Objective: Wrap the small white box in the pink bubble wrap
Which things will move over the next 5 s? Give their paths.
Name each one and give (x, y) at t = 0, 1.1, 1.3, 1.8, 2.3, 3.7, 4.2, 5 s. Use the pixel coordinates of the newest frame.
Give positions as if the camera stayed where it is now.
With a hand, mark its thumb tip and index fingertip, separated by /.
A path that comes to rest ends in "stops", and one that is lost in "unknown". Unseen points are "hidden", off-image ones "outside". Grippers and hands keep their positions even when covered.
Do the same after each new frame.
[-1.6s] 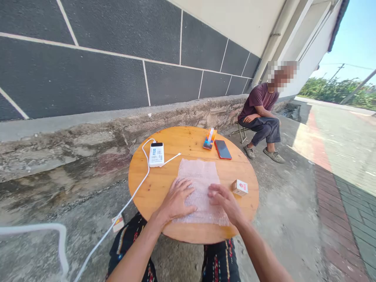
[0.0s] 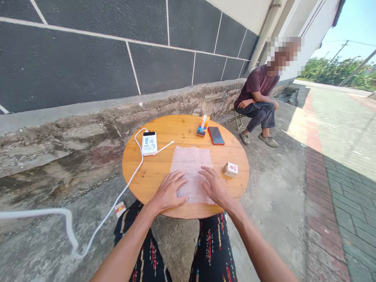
left hand: (185, 199)/(189, 181) (182, 191)/(184, 182) (182, 190)/(184, 182) (187, 183)/(192, 176) (170, 195)/(176, 191) outside unknown
right hand: (204, 182)/(197, 173) (205, 199)/(198, 193) (219, 192)/(214, 189) (193, 176)/(189, 169) (193, 177)/(189, 169) unknown

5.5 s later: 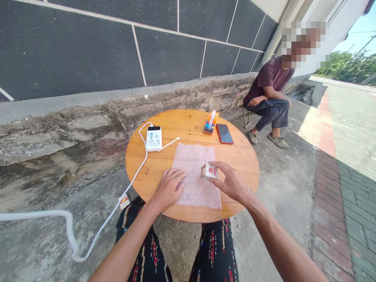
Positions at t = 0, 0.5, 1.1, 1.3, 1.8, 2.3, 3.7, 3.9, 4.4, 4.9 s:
small white box: (209, 172) (197, 172) stops
pink bubble wrap sheet: (196, 174) (196, 174) (196, 174) (196, 174) (196, 174) (196, 174) (197, 163) (197, 163) (199, 170) (197, 173)
left hand: (182, 184)/(189, 174) (181, 184)/(188, 174) (181, 185)/(189, 174) (181, 184)/(189, 174) (181, 185)/(190, 174) (181, 186)/(187, 178) (193, 169)/(193, 172) (193, 170)/(194, 172) (188, 185)/(192, 188) (186, 190)/(189, 193)
right hand: (214, 177)/(210, 164) (201, 177)/(194, 166) (201, 178)/(194, 167) (200, 177)/(194, 166) (199, 178)/(195, 166) (203, 206)/(203, 211) (212, 171)/(211, 164) (212, 172)/(211, 166) (205, 167)/(202, 162) (201, 175)/(196, 164)

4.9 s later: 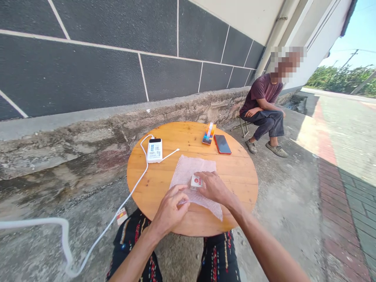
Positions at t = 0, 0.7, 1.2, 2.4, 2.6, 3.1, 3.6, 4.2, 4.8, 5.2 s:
small white box: (196, 182) (197, 191) (197, 191) (197, 191) (197, 191) (197, 191) (197, 191) (197, 191) hidden hidden
pink bubble wrap sheet: (196, 183) (199, 176) (197, 180) (193, 179) (191, 179) (191, 178) (190, 179) (191, 178) (194, 175) (196, 175)
left hand: (185, 202)/(188, 205) (194, 178)/(195, 180) (192, 184)/(194, 185) (179, 187)/(181, 186) (170, 193)/(170, 194) (178, 191)/(174, 196) (176, 192)/(175, 186) (184, 189)/(180, 190) (185, 187)/(183, 189) (189, 187)/(188, 187)
right hand: (200, 186)/(194, 175) (214, 182)/(212, 176) (217, 188)/(216, 180) (199, 193)/(193, 192) (199, 193)/(192, 190) (199, 194)/(190, 188) (196, 193)/(190, 187) (196, 194)/(191, 188) (196, 194)/(190, 187) (196, 193)/(191, 184)

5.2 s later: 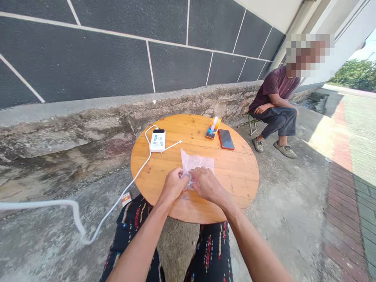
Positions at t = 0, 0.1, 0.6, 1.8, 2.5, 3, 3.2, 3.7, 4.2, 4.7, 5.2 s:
pink bubble wrap sheet: (196, 167) (196, 167) (198, 168) (195, 170) (192, 167) (194, 167) (195, 167) (194, 166) (198, 166) (200, 167) (202, 173)
left hand: (188, 178)/(187, 178) (189, 178)/(188, 178) (188, 184)/(195, 179) (185, 187)/(180, 174) (180, 176)/(180, 179) (179, 177)/(178, 179) (179, 177)/(177, 179) (183, 176)/(183, 178) (187, 179)/(187, 181) (188, 186)/(195, 189) (190, 190)/(197, 194)
right hand: (194, 183)/(190, 175) (195, 182)/(190, 172) (198, 186)/(193, 170) (201, 187)/(195, 184) (190, 184)/(187, 174) (193, 184)/(189, 179) (194, 184)/(191, 180) (194, 185)/(188, 178) (195, 186)/(192, 170) (195, 187)/(193, 169) (216, 184)/(215, 170)

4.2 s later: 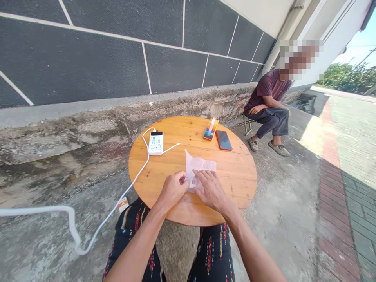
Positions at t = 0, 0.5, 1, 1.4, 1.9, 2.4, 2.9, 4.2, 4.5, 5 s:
pink bubble wrap sheet: (199, 168) (201, 169) (202, 175) (202, 175) (201, 173) (203, 176) (202, 175) (200, 171) stops
left hand: (188, 182)/(188, 184) (189, 188)/(197, 191) (192, 193)/(198, 196) (192, 193)/(197, 197) (191, 192)/(198, 195) (196, 191)/(200, 194) (196, 190)/(199, 194) (193, 192)/(202, 193) (194, 191)/(202, 192) (193, 188)/(200, 186)
right hand: (196, 188)/(193, 172) (197, 189)/(194, 171) (217, 185)/(216, 171) (210, 185)/(214, 174) (209, 186)/(211, 176) (219, 197)/(220, 192) (208, 189)/(210, 195) (208, 181)/(207, 180) (206, 182)/(204, 176) (199, 189)/(199, 174)

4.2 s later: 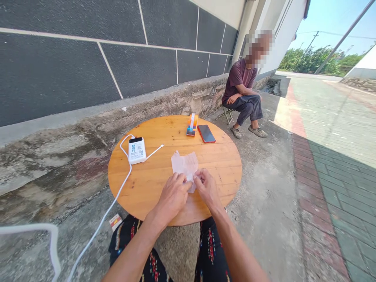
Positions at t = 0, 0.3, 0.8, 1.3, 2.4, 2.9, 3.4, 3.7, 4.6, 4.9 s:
left hand: (182, 191)/(191, 190) (183, 190)/(190, 189) (181, 188)/(187, 183) (177, 188)/(184, 178) (181, 185)/(183, 188) (182, 185)/(184, 189) (185, 186)/(186, 190) stops
right hand: (195, 177)/(194, 176) (193, 179)/(190, 173) (187, 186)/(184, 172) (188, 190)/(183, 172) (193, 171)/(187, 169) (185, 171)/(183, 174) (186, 169)/(182, 175) (195, 166)/(188, 166) (186, 170)/(179, 173) (188, 165)/(180, 166)

